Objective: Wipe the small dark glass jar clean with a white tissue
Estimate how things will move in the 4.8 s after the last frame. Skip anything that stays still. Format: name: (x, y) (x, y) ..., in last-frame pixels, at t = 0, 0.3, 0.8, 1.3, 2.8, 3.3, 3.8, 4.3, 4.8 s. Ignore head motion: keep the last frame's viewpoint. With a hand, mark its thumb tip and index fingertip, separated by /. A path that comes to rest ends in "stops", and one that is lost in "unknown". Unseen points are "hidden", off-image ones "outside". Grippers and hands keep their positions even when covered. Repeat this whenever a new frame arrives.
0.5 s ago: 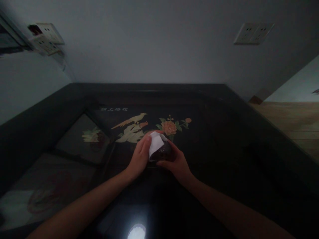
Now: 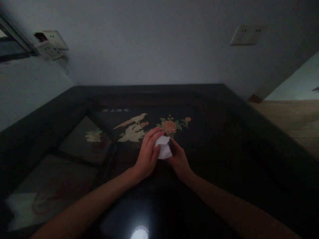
small dark glass jar: (168, 147) (161, 146) (169, 142) (161, 143) (164, 145) (170, 144) (162, 147) (171, 147) (162, 145)
white tissue: (164, 147) (154, 135) (164, 141) (157, 128) (159, 135) (166, 141) (158, 133) (167, 143) (158, 132)
left hand: (160, 146)/(165, 134) (151, 129)/(157, 131) (161, 143)/(162, 130) (152, 124)/(160, 133) (155, 129)/(159, 130) (161, 142)/(164, 131) (153, 131)/(157, 134) (163, 144)/(169, 136) (152, 131)/(158, 134)

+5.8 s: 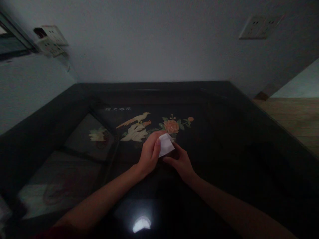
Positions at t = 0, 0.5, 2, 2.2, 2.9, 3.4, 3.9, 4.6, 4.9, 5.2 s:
small dark glass jar: (169, 151) (166, 151) (173, 149) (165, 150) (172, 148) (167, 147) (167, 143) (168, 146) (172, 146) (165, 148)
white tissue: (165, 145) (162, 142) (169, 150) (161, 140) (167, 145) (159, 138) (156, 142) (159, 144) (166, 150) (157, 138)
left hand: (159, 139)/(168, 136) (158, 134)/(165, 135) (164, 147)/(174, 142) (157, 134)/(163, 135) (161, 143)/(167, 135) (155, 134)/(163, 134) (154, 130)/(163, 129) (157, 137)/(164, 131) (163, 143)/(170, 133) (156, 132)/(166, 134)
right hand: (161, 159)/(164, 143) (161, 160)/(164, 142) (159, 161)/(164, 147) (161, 160)/(164, 141) (162, 155)/(166, 139) (162, 156)/(166, 139) (164, 153)/(168, 137) (162, 155)/(167, 138) stops

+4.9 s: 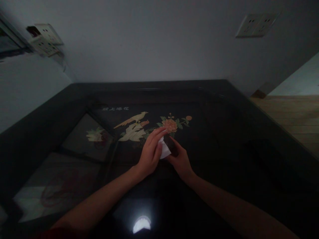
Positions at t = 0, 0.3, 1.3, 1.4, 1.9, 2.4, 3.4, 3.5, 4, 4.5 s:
small dark glass jar: (169, 145) (163, 147) (170, 146) (170, 146) (164, 147) (166, 146) (164, 148) (162, 147) (160, 144) (162, 143)
white tissue: (164, 149) (155, 138) (166, 150) (165, 150) (157, 141) (161, 145) (156, 141) (152, 144) (151, 153) (159, 156)
left hand: (161, 142)/(168, 132) (153, 132)/(164, 133) (162, 144)/(171, 137) (161, 143)/(170, 135) (153, 133)/(164, 132) (156, 137)/(166, 134) (155, 133)/(165, 134) (157, 132)/(165, 132) (154, 133)/(159, 132) (155, 138)/(158, 134)
right hand: (160, 155)/(164, 137) (159, 159)/(163, 138) (161, 156)/(164, 138) (160, 157)/(164, 138) (159, 159)/(163, 138) (159, 158)/(163, 139) (159, 159)/(163, 138) (158, 160)/(162, 138) (160, 154)/(166, 136) (169, 146)/(169, 136)

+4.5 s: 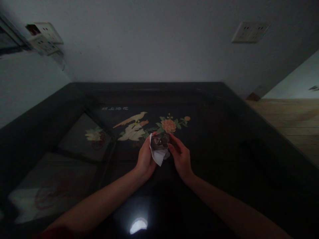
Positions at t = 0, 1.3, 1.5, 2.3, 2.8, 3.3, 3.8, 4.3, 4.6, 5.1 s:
small dark glass jar: (160, 142) (167, 138) (166, 138) (167, 139) (165, 142) (166, 144) (166, 141) (162, 142) stops
white tissue: (158, 155) (164, 149) (163, 144) (163, 144) (161, 140) (162, 142) (163, 143) (153, 143) (154, 141) (158, 140)
left hand: (154, 137)/(158, 133) (162, 143)/(163, 128) (160, 136)/(162, 125) (164, 140)/(167, 129) (158, 132)/(162, 127) (159, 134)/(167, 129) (160, 137)/(166, 128) (154, 128)/(163, 130) (153, 129)/(161, 128) (156, 131)/(163, 129)
right hand: (168, 144)/(168, 135) (164, 148)/(166, 134) (165, 147)/(166, 134) (162, 150)/(162, 137) (163, 149)/(163, 137) (163, 150)/(163, 138) (163, 150)/(164, 137) (163, 151)/(164, 138) (163, 149)/(164, 137) (161, 151)/(164, 137)

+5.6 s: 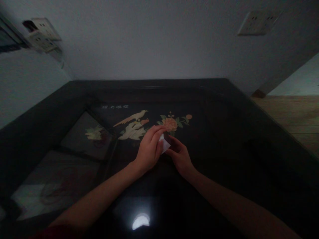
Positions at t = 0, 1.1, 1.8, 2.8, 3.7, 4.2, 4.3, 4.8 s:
small dark glass jar: (168, 141) (166, 143) (169, 143) (169, 143) (168, 143) (160, 143) (160, 143) (168, 143)
white tissue: (165, 144) (161, 141) (166, 145) (167, 147) (165, 145) (151, 142) (150, 143) (167, 147)
left hand: (161, 139)/(167, 130) (158, 134)/(166, 129) (161, 142)/(170, 134) (164, 142)/(172, 133) (161, 140)/(169, 131) (156, 128)/(165, 130) (155, 128)/(165, 129) (163, 142)/(171, 136)

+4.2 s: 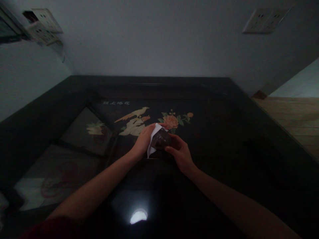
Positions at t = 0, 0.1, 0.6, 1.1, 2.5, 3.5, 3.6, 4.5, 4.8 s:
small dark glass jar: (161, 139) (161, 139) (170, 140) (161, 139) (170, 141) (169, 141) (165, 142) (160, 138) (161, 138)
white tissue: (153, 137) (152, 139) (168, 143) (152, 137) (168, 144) (165, 142) (160, 138) (152, 142) (156, 146)
left hand: (157, 124)/(167, 126) (157, 124)/(166, 126) (165, 138)/(172, 132) (156, 124)/(166, 127) (164, 139)/(173, 135) (162, 135)/(171, 134) (157, 128)/(167, 131) (149, 127)/(155, 125) (150, 129)/(155, 126)
right hand: (163, 148)/(166, 136) (163, 148)/(166, 136) (163, 148)/(167, 136) (163, 150)/(166, 136) (163, 149)/(167, 137) (163, 149)/(167, 137) (162, 149)/(166, 136) (164, 144)/(168, 136) (167, 140)/(170, 135)

